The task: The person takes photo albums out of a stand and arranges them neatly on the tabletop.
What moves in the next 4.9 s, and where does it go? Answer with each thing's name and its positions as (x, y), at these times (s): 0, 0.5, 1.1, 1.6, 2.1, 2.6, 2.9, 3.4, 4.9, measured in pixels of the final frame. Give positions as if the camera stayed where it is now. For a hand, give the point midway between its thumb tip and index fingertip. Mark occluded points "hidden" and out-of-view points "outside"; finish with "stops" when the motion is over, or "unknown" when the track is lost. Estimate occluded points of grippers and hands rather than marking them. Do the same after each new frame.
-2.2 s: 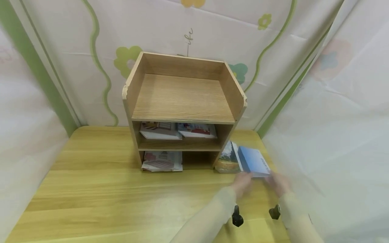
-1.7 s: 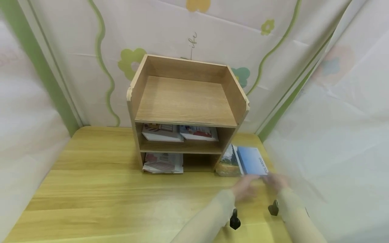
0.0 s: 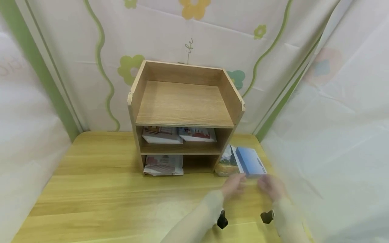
left hand: (248, 177) (241, 176) (224, 178) (200, 180) (181, 187) (157, 174) (152, 166) (150, 154) (149, 147)
right hand: (260, 183) (257, 176) (246, 182) (230, 189) (221, 186) (202, 173) (194, 166) (193, 152) (193, 149)

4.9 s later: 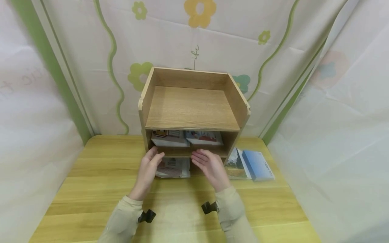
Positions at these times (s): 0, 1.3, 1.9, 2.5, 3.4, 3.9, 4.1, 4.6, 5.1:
right hand: (200, 151) (199, 145) (197, 145) (197, 145) (197, 144) (199, 143) (200, 144) (199, 150) (197, 151)

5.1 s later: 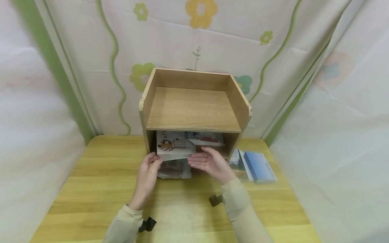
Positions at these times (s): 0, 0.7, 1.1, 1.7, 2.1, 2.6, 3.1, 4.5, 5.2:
right hand: (198, 152) (201, 154) (196, 157) (185, 154) (182, 155) (182, 156) (182, 155) (181, 157) (182, 159)

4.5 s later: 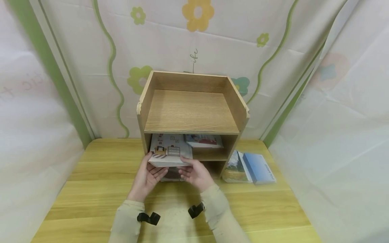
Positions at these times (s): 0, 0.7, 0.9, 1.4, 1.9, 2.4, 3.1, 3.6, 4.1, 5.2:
left hand: (153, 156) (150, 157) (150, 158) (151, 158) (150, 160) (150, 160) (149, 162) (149, 163) (148, 164) (148, 169)
right hand: (180, 159) (180, 162) (180, 163) (179, 164) (177, 165) (178, 165) (177, 167) (177, 168) (177, 169) (177, 172)

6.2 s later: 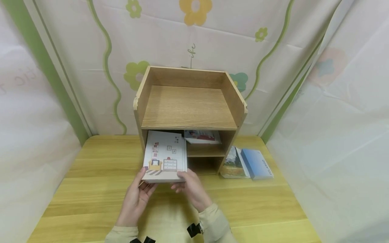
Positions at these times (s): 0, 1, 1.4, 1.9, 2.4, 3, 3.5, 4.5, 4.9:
white album stack with room illustration: (165, 156) (164, 160) (163, 164) (163, 168) (163, 170) (164, 174) (164, 177) (166, 184) (166, 184)
left hand: (144, 170) (144, 175) (143, 179) (143, 182) (144, 187) (145, 192) (146, 197) (149, 203) (148, 203)
right hand: (174, 172) (174, 176) (173, 183) (173, 188) (174, 189) (175, 194) (176, 199) (180, 204) (180, 204)

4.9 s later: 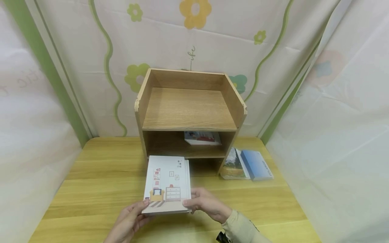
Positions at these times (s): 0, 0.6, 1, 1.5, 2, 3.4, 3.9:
white album stack with room illustration: (167, 184) (162, 184) (159, 185) (158, 186) (152, 191) (130, 195) (124, 194)
left hand: (149, 204) (143, 204) (139, 204) (137, 205) (130, 211) (108, 216) unknown
right hand: (181, 204) (175, 204) (172, 203) (170, 206) (163, 208) (142, 214) (136, 213)

